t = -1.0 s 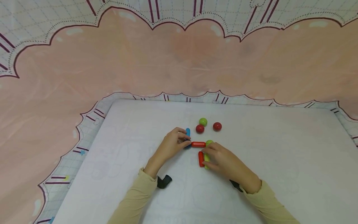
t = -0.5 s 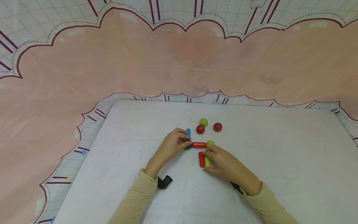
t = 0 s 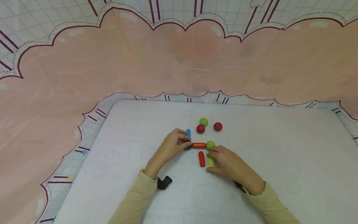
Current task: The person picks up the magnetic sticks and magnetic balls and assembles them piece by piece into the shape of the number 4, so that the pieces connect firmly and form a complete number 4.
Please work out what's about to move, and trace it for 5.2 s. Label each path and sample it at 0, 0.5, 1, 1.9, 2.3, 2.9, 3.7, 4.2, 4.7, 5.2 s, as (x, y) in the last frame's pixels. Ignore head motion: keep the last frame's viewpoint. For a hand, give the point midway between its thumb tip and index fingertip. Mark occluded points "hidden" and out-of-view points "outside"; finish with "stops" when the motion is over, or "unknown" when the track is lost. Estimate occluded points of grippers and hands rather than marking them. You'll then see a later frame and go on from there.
yellow-green magnetic stick: (211, 162) (213, 162) (217, 160) (221, 153) (221, 147) (217, 141) (213, 137) (211, 138) stops
right hand: (204, 164) (206, 165) (209, 163) (214, 156) (214, 149) (210, 142) (207, 138) (205, 138) stops

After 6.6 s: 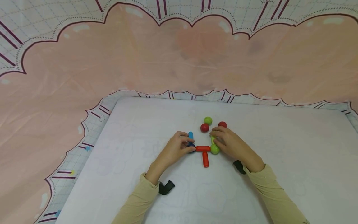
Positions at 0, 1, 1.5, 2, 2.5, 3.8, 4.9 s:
red magnetic ball: (205, 128) (205, 128) (204, 128) (204, 129) (204, 130) (199, 125) (193, 125)
right hand: (208, 138) (203, 133) (201, 131) (200, 132) (199, 132) (194, 126) (188, 125)

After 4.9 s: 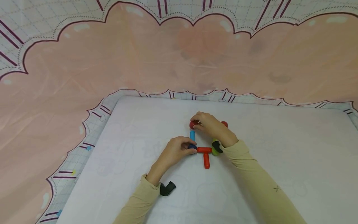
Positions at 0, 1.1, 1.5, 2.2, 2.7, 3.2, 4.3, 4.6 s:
left hand: (193, 149) (193, 148) (193, 148) (192, 145) (195, 143) (203, 144) (210, 151) (211, 151)
right hand: (189, 125) (187, 126) (187, 126) (191, 124) (201, 122) (209, 122) (216, 125) (216, 125)

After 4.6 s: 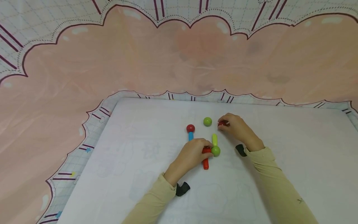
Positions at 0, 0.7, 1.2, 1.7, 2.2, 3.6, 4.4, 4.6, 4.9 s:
red magnetic ball: (222, 124) (220, 125) (218, 125) (216, 126) (216, 126) (213, 128) stops
left hand: (210, 152) (212, 151) (213, 151) (213, 151) (209, 148) (191, 146) stops
right hand: (215, 125) (213, 126) (210, 127) (208, 128) (208, 128) (208, 129) (209, 130) (209, 132) (208, 136)

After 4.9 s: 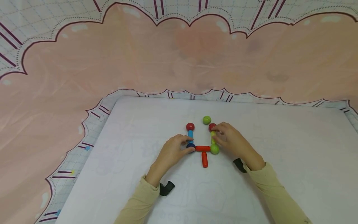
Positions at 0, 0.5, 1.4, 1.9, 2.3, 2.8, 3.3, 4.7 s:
red magnetic stick: (205, 160) (205, 160) (205, 160) (204, 160) (204, 158) (204, 159) (210, 162) (220, 160)
right hand: (208, 135) (206, 140) (202, 151) (200, 156) (198, 160) (201, 162) (206, 164) (218, 162)

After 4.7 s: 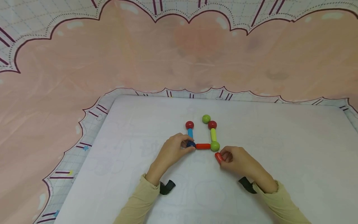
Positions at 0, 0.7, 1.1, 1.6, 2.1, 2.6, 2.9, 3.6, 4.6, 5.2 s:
right hand: (218, 161) (214, 159) (213, 159) (212, 159) (214, 157) (216, 152) (216, 149) (214, 138) (209, 127) (204, 124)

